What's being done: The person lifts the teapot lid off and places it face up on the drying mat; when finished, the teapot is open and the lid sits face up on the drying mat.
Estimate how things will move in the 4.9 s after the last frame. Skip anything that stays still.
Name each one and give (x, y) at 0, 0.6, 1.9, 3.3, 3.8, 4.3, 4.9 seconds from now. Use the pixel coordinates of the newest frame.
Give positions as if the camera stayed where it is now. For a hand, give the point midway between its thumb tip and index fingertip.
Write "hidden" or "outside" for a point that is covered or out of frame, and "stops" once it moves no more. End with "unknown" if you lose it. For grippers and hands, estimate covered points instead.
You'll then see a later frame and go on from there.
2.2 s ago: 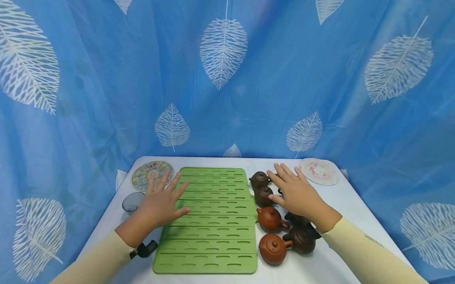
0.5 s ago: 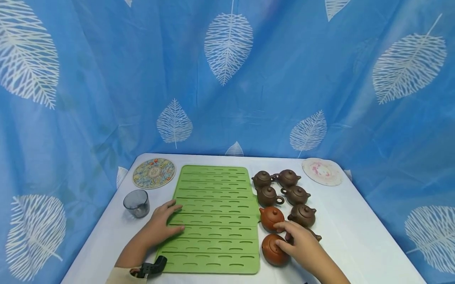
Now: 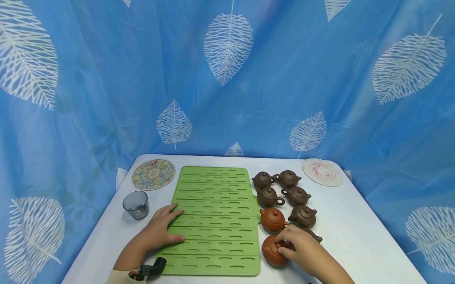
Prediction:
red clay teapot lid: (277, 246) (276, 241) (243, 228) (234, 247) stops
right hand: (276, 250) (277, 242) (246, 233) (238, 250) (240, 247) (263, 226) (299, 223)

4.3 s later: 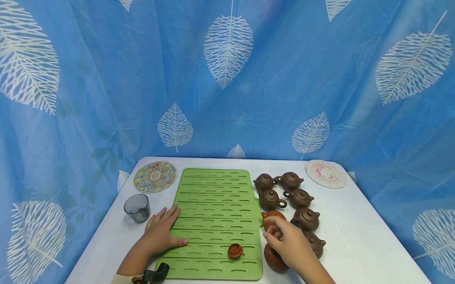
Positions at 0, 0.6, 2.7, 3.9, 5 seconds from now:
dark brown teapot lid: (313, 241) hidden (307, 230) (261, 221) (203, 228)
right hand: (265, 229) (301, 226) (310, 232) (262, 223) (205, 233)

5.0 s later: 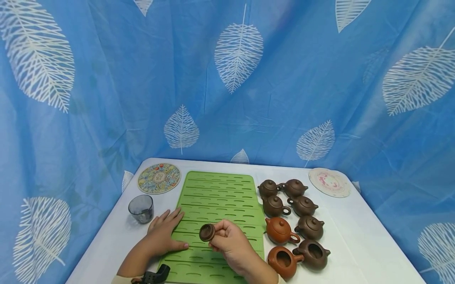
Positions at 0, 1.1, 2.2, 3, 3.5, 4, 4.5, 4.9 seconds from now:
dark brown teapot lid: (207, 232) (191, 252) (195, 250) stops
right hand: (210, 237) (196, 256) (201, 245) (241, 222) (264, 217) (280, 220) (281, 227) (282, 227)

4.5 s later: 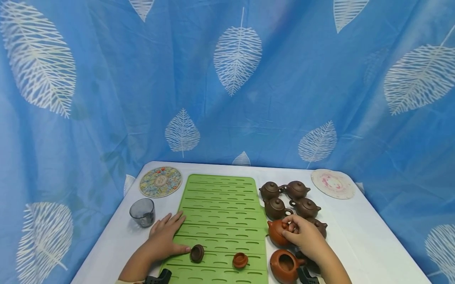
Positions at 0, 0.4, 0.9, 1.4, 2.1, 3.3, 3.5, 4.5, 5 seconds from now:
red clay teapot lid: (283, 227) (283, 226) (283, 221) (289, 214) (283, 214) (240, 220) (238, 222) (238, 231) (239, 232)
right hand: (284, 230) (284, 230) (290, 222) (292, 217) (283, 213) (243, 221) (242, 225) (242, 236) (248, 231)

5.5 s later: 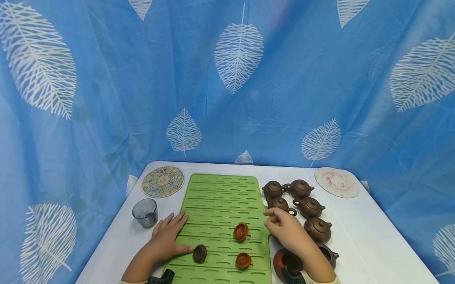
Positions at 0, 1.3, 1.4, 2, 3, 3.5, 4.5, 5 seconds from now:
dark brown teapot lid: (320, 226) (320, 226) (320, 226) (320, 226) (331, 221) (331, 222) (321, 210) (303, 202)
right hand: (265, 220) (325, 223) (325, 224) (322, 225) (335, 222) (333, 223) (322, 210) (304, 202)

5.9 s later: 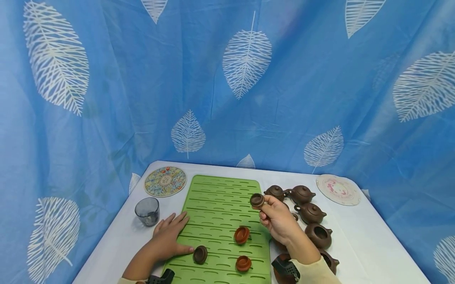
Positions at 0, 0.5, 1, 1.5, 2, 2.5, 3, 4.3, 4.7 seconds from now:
dark brown teapot lid: (257, 200) (230, 207) (208, 216) (203, 228) stops
right hand: (259, 202) (231, 207) (211, 217) (206, 228) (207, 231) (207, 232) (223, 223) (282, 206) (282, 206)

